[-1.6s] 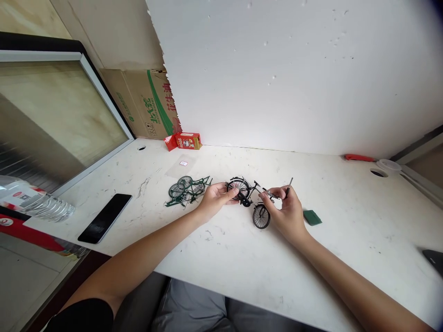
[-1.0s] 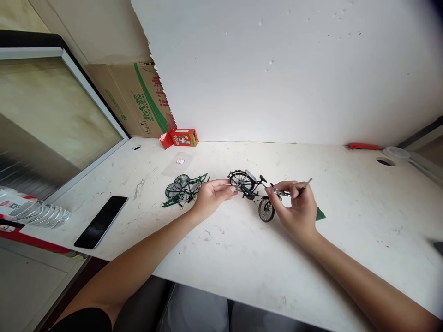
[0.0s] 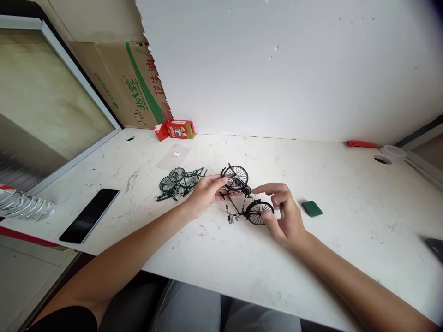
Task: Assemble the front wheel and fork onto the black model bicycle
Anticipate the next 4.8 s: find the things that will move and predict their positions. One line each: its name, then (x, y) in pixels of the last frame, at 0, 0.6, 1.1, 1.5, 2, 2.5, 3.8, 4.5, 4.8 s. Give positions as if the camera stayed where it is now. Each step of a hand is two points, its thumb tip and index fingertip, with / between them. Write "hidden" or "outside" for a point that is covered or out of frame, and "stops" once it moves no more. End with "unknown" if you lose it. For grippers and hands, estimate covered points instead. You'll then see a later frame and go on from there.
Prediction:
black model bicycle: (243, 197) (242, 204) (230, 203) (220, 202) (220, 201) (216, 205) (221, 210) (224, 215) (227, 219)
small screwdriver: (264, 205) (278, 180) (276, 179) (255, 179) (242, 176) (239, 172) (244, 186) (273, 174) (270, 177)
left hand: (231, 177)/(236, 180) (233, 182)/(237, 184) (231, 179)/(232, 179) (227, 178)/(227, 180) (225, 179)/(225, 181) (227, 184)/(228, 183) (227, 182)/(227, 185) (233, 189)/(231, 191) (239, 200)/(239, 198)
right hand: (261, 210)/(273, 210) (255, 193)/(270, 194) (261, 186)/(274, 190) (249, 188)/(259, 188) (244, 181)/(245, 182) (248, 184)/(245, 180) (253, 196)/(254, 196) (251, 186)/(268, 186) (246, 189)/(265, 188)

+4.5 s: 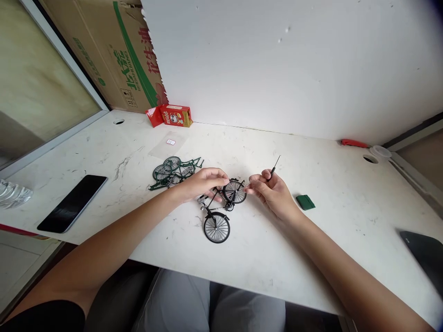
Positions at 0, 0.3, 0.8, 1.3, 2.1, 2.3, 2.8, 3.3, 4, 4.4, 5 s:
black model bicycle: (222, 207) (225, 211) (224, 211) (225, 209) (227, 206) (229, 202) (235, 203) (243, 206) (242, 209) stops
small screwdriver: (274, 167) (272, 170) (268, 171) (262, 177) (269, 170) (268, 171) (275, 171) (282, 170) (276, 171) stops
left hand: (233, 181)/(229, 183) (239, 192)/(237, 190) (237, 188)/(234, 189) (236, 186)/(232, 187) (229, 176)/(229, 172) (226, 177)/(227, 169) (229, 171)/(232, 173) (234, 180)/(237, 175) (237, 182)/(238, 176) stops
right hand: (251, 178)/(267, 179) (247, 181)/(265, 181) (245, 184)/(266, 185) (243, 188)/(263, 189) (244, 188)/(265, 185) (244, 185)/(264, 186) (247, 182)/(268, 186) (249, 183)/(273, 186) (249, 187)/(271, 187) stops

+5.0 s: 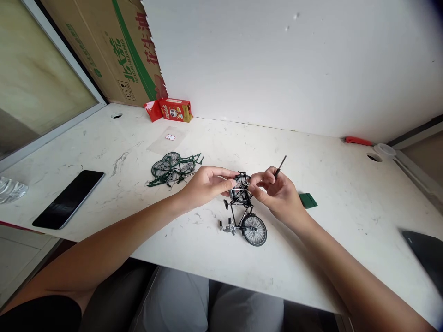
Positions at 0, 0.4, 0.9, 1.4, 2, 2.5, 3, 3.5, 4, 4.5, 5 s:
small screwdriver: (279, 168) (277, 170) (281, 175) (275, 182) (273, 183) (278, 169) (280, 170) (275, 172) (276, 175) (280, 171) (279, 172)
left hand: (239, 182)/(240, 175) (240, 178)/(239, 179) (238, 175)/(238, 179) (237, 174)/(238, 178) (238, 175)/(238, 178) (235, 172)/(237, 178) (236, 173)/(238, 179) (239, 179)/(238, 182) (240, 177)/(238, 179) stops
right hand: (251, 185)/(273, 184) (249, 187)/(273, 186) (254, 185)/(273, 191) (248, 192)/(266, 193) (252, 188)/(266, 192) (251, 183)/(271, 185) stops

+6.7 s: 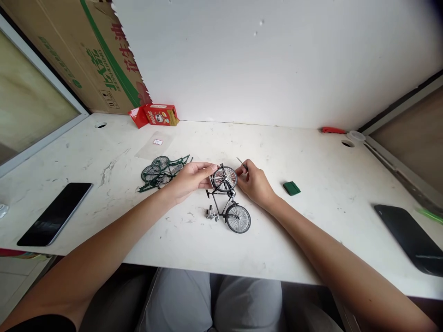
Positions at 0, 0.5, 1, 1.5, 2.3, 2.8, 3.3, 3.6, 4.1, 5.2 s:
black model bicycle: (228, 198) (228, 199) (224, 198) (223, 200) (224, 207) (225, 208) (224, 208) (224, 207) (221, 203) (226, 208)
small screwdriver: (244, 165) (245, 166) (245, 167) (245, 167) (241, 172) (242, 174) (239, 174) (244, 174) (247, 180) (244, 184)
right hand: (235, 176)/(245, 174) (240, 177)/(247, 175) (238, 177)/(247, 176) (235, 177)/(247, 176) (237, 177)/(239, 178) (238, 178)/(239, 178) (240, 176)/(240, 178) (243, 166)/(245, 176) (240, 179)/(234, 179) (233, 179)/(232, 183)

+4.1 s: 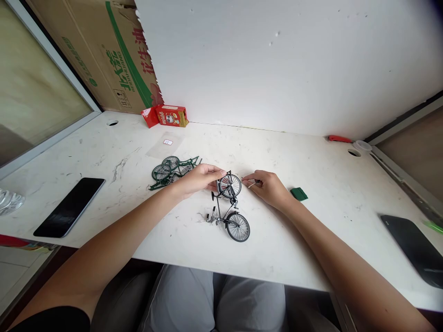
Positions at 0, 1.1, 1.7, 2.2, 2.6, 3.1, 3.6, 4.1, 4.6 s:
black model bicycle: (230, 206) (235, 210) (236, 211) (237, 211) (238, 211) (238, 212) (238, 213) (229, 214) (229, 214)
small screwdriver: (255, 184) (254, 188) (252, 188) (252, 188) (252, 188) (254, 189) (254, 196) (247, 200) (242, 194)
left hand: (230, 172)/(228, 177) (234, 175)/(231, 179) (233, 175)/(233, 180) (234, 175)/(233, 180) (234, 175)/(233, 180) (234, 176)/(234, 181) (232, 175)/(234, 184) (235, 179)/(235, 185) (236, 182)/(236, 184)
right hand: (248, 182)/(242, 182) (243, 183)/(242, 187) (245, 181)/(242, 186) (246, 182)/(242, 186) (246, 183)/(242, 186) (241, 186)/(240, 187) (247, 186)/(240, 187) (245, 189)/(237, 191) (249, 190)/(238, 191)

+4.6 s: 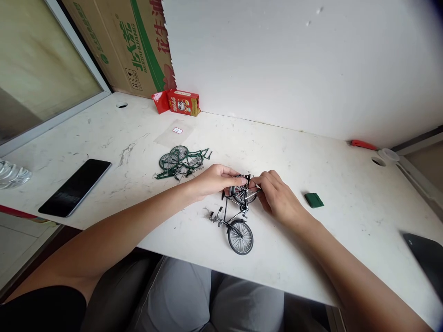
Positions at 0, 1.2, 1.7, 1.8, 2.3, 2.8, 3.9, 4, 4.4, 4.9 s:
black model bicycle: (238, 213) (237, 203) (238, 203) (238, 203) (236, 208) (234, 207) (230, 183) (233, 179) (260, 160) (249, 165)
small screwdriver: (253, 194) (264, 175) hidden hidden hidden hidden (273, 182) stops
left hand: (249, 180)/(248, 182) (244, 173)/(241, 174) (243, 172)/(241, 173) (244, 173)/(242, 175) (247, 177)/(243, 179) (247, 176)/(244, 179) (250, 175)/(255, 164) (253, 171)/(261, 162) (253, 165)/(274, 154) (246, 174)/(267, 169)
right hand: (262, 190)/(250, 191) (262, 177)/(265, 182) (261, 177)/(258, 173) (254, 183)/(250, 176) (251, 188)/(247, 185) (250, 189)/(247, 186) (259, 181)/(254, 166) (263, 181)/(259, 163) (279, 179)/(272, 163) (278, 183)/(265, 182)

